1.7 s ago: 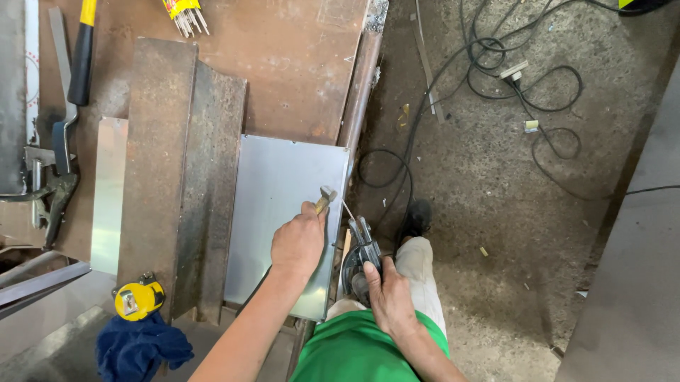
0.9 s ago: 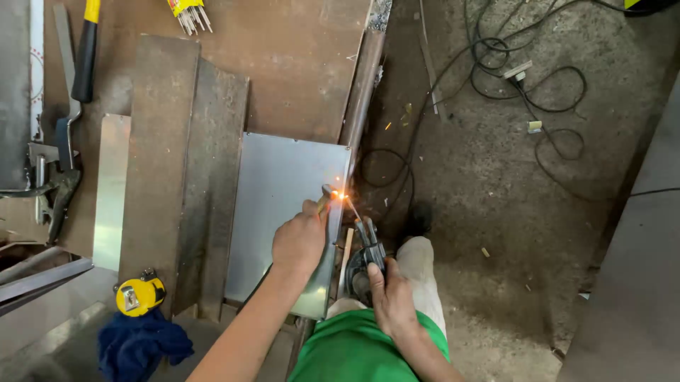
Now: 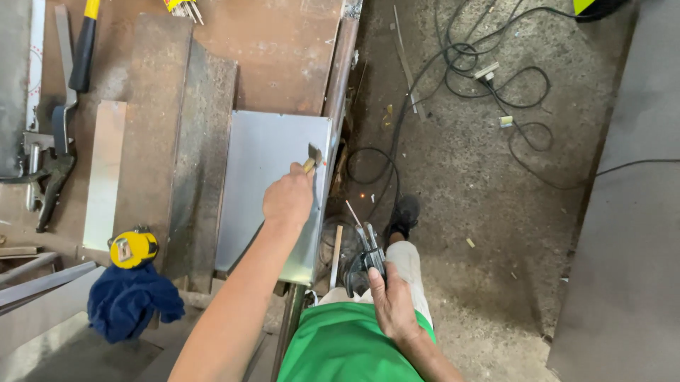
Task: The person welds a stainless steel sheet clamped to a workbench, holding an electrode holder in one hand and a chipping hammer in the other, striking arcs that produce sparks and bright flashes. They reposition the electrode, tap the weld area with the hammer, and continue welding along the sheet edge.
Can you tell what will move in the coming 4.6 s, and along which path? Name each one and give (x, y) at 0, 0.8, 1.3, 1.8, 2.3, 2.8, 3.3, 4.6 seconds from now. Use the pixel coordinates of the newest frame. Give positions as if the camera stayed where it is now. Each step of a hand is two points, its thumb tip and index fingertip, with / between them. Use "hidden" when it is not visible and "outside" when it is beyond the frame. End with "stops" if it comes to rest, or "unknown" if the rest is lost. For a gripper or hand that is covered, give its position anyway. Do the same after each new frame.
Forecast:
small hammer with yellow and black handle: (305, 170) (285, 253) (292, 272) stops
black electrode holder with welding rod: (372, 256) (359, 318) (344, 309) (342, 305) (340, 303) (340, 303) (341, 300) (355, 308)
left hand: (311, 173)/(297, 181) (292, 251)/(279, 256) (298, 276)/(284, 279) stops
right hand: (373, 271)/(376, 272) (362, 332)/(369, 332) (342, 322)/(352, 320) (341, 319)/(350, 319) (340, 317)/(349, 315) (340, 316)/(349, 313) (340, 313)/(350, 313) (354, 319)/(360, 318)

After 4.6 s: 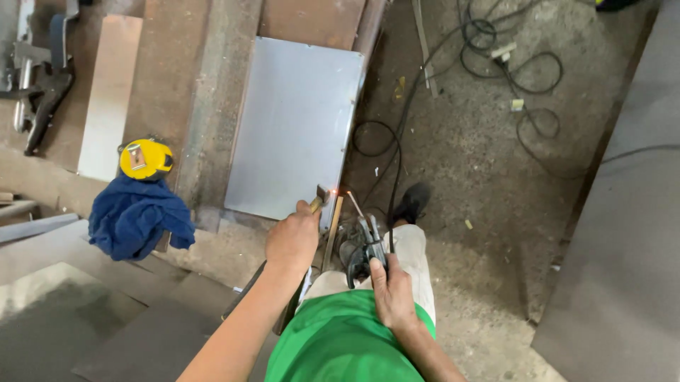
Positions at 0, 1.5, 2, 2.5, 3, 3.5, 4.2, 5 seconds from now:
small hammer with yellow and black handle: (312, 208) (102, 297) (67, 194) (96, 188) (129, 232) (150, 247) (159, 248) (165, 262)
black electrode holder with welding rod: (374, 249) hidden hidden (201, 342) (170, 326) (216, 273) (218, 265) (218, 305)
left hand: (319, 209)/(303, 215) (107, 300)/(106, 306) (64, 203)/(66, 205) (94, 188)/(95, 182) (119, 241)/(123, 229) (161, 256)/(152, 245) (175, 262)/(181, 246) (91, 272)/(129, 239)

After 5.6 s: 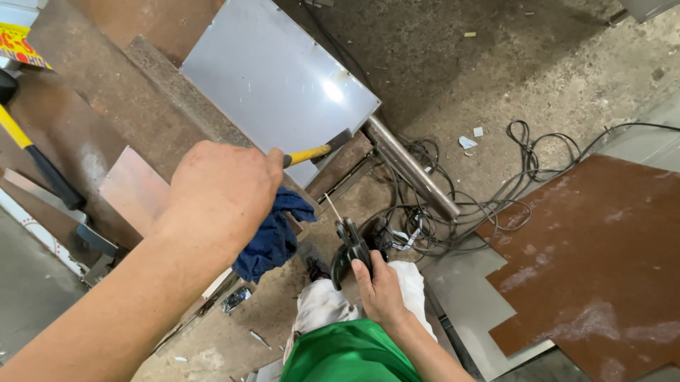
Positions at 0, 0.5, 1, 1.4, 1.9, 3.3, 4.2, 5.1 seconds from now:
small hammer with yellow and black handle: (301, 157) (303, 150) (297, 144) (297, 144) (297, 144) (159, 302) (190, 267) (193, 267)
black electrode holder with welding rod: (355, 248) (343, 234) (338, 230) (337, 231) (342, 234) (301, 300) (269, 288) (268, 280)
left hand: (247, 182)/(260, 162) (260, 173)/(261, 166) (255, 183)/(263, 164) (253, 185)/(260, 163) (263, 179)/(263, 162) (106, 340)/(127, 303) (157, 260)/(158, 250) (162, 261)/(168, 253)
right hand: (356, 263)/(363, 266) (343, 246)/(353, 254) (336, 242)/(346, 247) (336, 243)/(346, 246) (340, 245)/(346, 247) (301, 320)/(298, 321) (262, 299)/(266, 305) (261, 292)/(265, 300)

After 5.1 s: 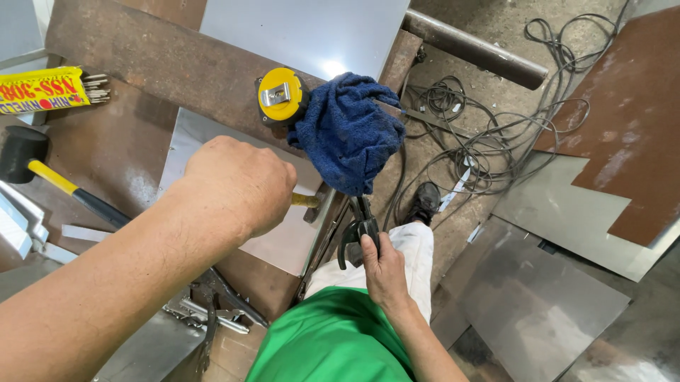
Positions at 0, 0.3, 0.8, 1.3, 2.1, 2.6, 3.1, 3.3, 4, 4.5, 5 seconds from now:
small hammer with yellow and black handle: (296, 198) (296, 199) (297, 201) (299, 202) (298, 199) (280, 201) (272, 205) (299, 202) (286, 188) (263, 247) (265, 250)
black electrode holder with welding rod: (365, 226) (365, 226) (368, 229) (364, 226) (365, 226) (380, 236) (374, 279) (373, 277) (370, 277) (344, 280) (338, 275)
left hand: (264, 195)/(264, 193) (270, 198)/(273, 197) (268, 198)/(270, 197) (270, 203)/(274, 198) (267, 205)/(270, 202) (249, 200)/(267, 190) (303, 188)/(300, 208) (331, 195)/(318, 214) (320, 176)/(305, 199) (286, 230)/(273, 261) (288, 231)/(270, 262)
right hand: (365, 238)/(368, 251) (364, 238)/(367, 250) (368, 241)/(369, 252) (363, 237)/(365, 253) (364, 238)/(364, 251) (377, 251)/(375, 263) (372, 294)/(379, 274) (372, 291)/(371, 295) (367, 291)/(367, 302) (340, 295)/(346, 300) (334, 289)/(340, 294)

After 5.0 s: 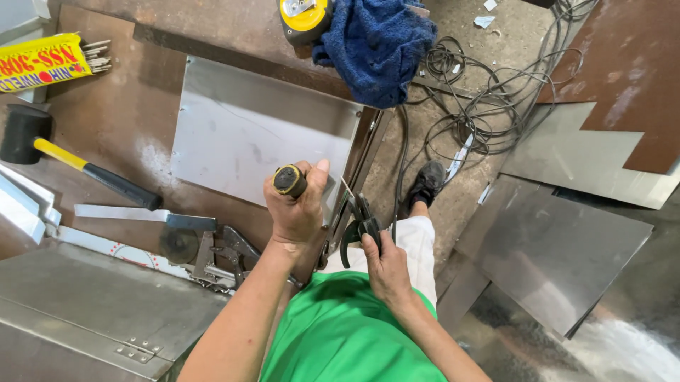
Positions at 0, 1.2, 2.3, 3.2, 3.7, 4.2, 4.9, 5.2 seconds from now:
small hammer with yellow and black handle: (300, 186) (300, 188) (299, 190) (301, 188) (329, 180) (315, 191) (331, 187) (287, 159)
black electrode holder with welding rod: (367, 225) (366, 226) (368, 226) (372, 224) (390, 235) (411, 238) (472, 227) (572, 170)
left hand: (322, 164)/(306, 198) (322, 165)/(311, 195) (321, 167)/(315, 192) (321, 168)/(307, 197) (346, 161)/(333, 184) (334, 170)/(325, 195) (348, 165)/(345, 193) (308, 136)/(299, 170)
right hand: (365, 237)/(369, 245) (367, 238)/(371, 244) (367, 239)/(372, 249) (370, 239)/(375, 248) (388, 249)/(392, 251) (412, 250)/(418, 255) (475, 242)/(474, 248) (558, 191)/(541, 208)

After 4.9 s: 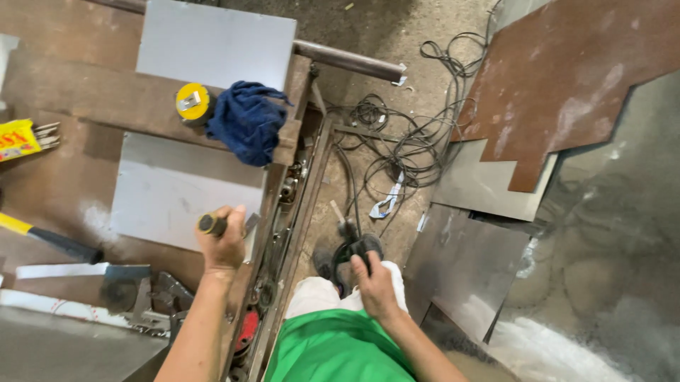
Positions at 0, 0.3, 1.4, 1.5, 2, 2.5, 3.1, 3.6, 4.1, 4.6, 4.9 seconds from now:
small hammer with yellow and black handle: (225, 226) (179, 208) outside outside outside outside outside outside stops
black electrode holder with welding rod: (354, 248) (404, 197) (318, 83) (317, 82) (314, 90) stops
left hand: (238, 208)/(238, 229) (193, 190)/(190, 215) outside outside outside outside outside outside outside outside outside
right hand: (354, 259)/(359, 265) (395, 213)/(393, 227) (320, 87)/(328, 104) (316, 88)/(326, 104) (313, 92)/(322, 104) (311, 94)/(323, 105) (311, 91)/(321, 103) (311, 90)/(321, 104) (310, 89)/(321, 103) (314, 95)/(323, 110) (313, 90)/(321, 104)

